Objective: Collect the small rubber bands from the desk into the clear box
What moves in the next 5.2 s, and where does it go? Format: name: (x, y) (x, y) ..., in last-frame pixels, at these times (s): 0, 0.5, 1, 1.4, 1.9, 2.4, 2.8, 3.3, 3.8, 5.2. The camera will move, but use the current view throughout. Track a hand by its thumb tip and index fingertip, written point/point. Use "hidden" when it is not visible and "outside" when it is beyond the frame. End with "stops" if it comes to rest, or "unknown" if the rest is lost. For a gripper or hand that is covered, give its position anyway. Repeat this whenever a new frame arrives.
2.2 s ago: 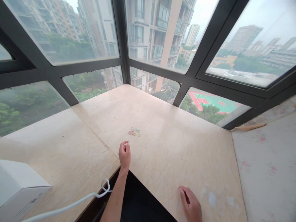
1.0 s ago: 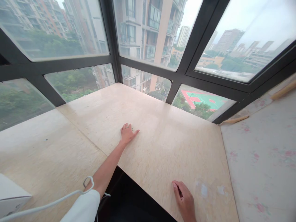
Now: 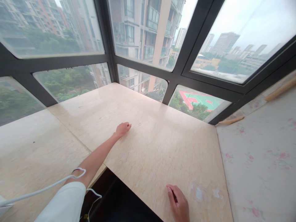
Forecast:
left hand: (131, 124)/(129, 128) (146, 123)/(144, 124) (123, 131)/(119, 127) (121, 138)/(121, 136) (126, 121)/(126, 121) (127, 135)/(126, 129) (125, 134)/(125, 134) (113, 123)/(111, 121) (122, 134)/(122, 130) (130, 142)/(131, 140)

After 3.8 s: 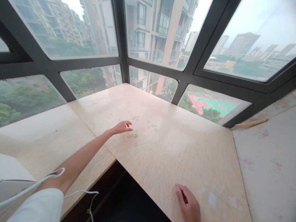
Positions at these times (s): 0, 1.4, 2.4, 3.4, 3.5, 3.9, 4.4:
yellow rubber band: (136, 136) hidden (140, 136) (147, 134) (147, 138) (167, 157) (179, 172)
left hand: (132, 129)/(131, 125) (138, 137)/(139, 136) (137, 132)/(137, 131) (144, 129)/(144, 126) (143, 131)/(143, 129) (161, 151)/(164, 148) (170, 164)/(173, 165)
right hand: (178, 189)/(175, 188) (180, 188)/(176, 187) (180, 189)/(176, 187) (180, 190)/(176, 188) (180, 190)/(176, 188) (180, 190)/(176, 187) (185, 195)/(182, 199)

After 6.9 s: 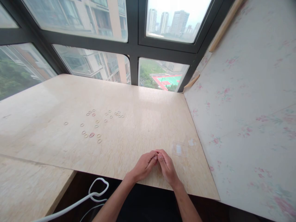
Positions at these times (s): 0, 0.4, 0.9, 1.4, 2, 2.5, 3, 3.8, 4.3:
red rubber band: (92, 134) (92, 134) (92, 134) (92, 134) (92, 134) (92, 134) (91, 134) (90, 135) (79, 137)
left hand: (157, 156)/(158, 163) (158, 157)/(159, 162) (157, 157)/(158, 163) (155, 157)/(157, 161) (92, 134)/(92, 132) (88, 137)/(87, 141) (91, 136)/(90, 136) (88, 135)/(88, 137) (77, 138)/(79, 140)
right hand: (159, 155)/(153, 153) (159, 154)/(153, 152) (159, 156)/(154, 153) (158, 156)/(155, 153) (158, 156)/(156, 159) (162, 155)/(158, 156) (162, 156)/(159, 158) (154, 160)/(154, 162) (153, 161)/(154, 163)

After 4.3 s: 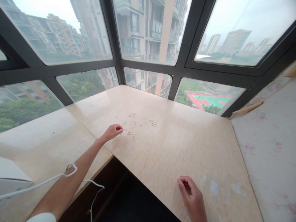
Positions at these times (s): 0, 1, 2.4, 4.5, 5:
red rubber band: (123, 129) (129, 127) (215, 176) hidden hidden
left hand: (123, 130)/(122, 132) (128, 127)/(128, 128) (213, 174)/(221, 178) unknown
right hand: (180, 180)/(179, 183) (179, 181)/(179, 184) (181, 180)/(180, 180) (129, 131)/(128, 129) (128, 134)/(130, 134)

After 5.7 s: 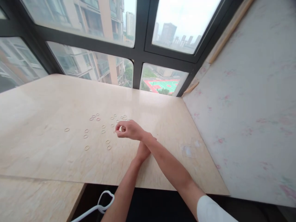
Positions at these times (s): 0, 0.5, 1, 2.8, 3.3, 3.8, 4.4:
red rubber band: (115, 131) (191, 147) (186, 145) hidden hidden hidden hidden
red rubber band: (92, 119) (92, 119) (92, 119) hidden (90, 119) (113, 115) (176, 131)
left hand: (153, 142)/(155, 140) (156, 144)/(158, 144) (157, 141)/(157, 142) (91, 120)/(93, 115) (88, 124)/(91, 119) (114, 117)/(113, 115) (177, 132)/(175, 133)
right hand: (116, 133)/(117, 133) (194, 147)/(193, 149) (191, 145)/(188, 147) unknown

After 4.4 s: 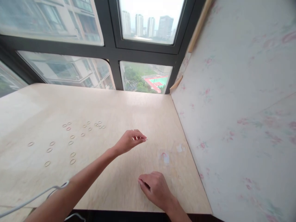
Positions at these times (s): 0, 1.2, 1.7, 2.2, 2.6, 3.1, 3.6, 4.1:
red rubber band: (147, 139) (163, 154) hidden hidden hidden hidden hidden hidden
red rubber band: (68, 129) (68, 129) (68, 129) (68, 129) (70, 133) (79, 137) (129, 142) (169, 149)
left hand: (147, 140)/(147, 141) (132, 148)/(134, 149) (123, 155)/(122, 159) unknown
right hand: (142, 180)/(141, 185) (139, 178)/(137, 182) (83, 148)/(86, 151) (65, 136)/(68, 131) (69, 138)/(72, 133) (79, 140)/(78, 139) (127, 139)/(130, 143) (168, 150)/(168, 150)

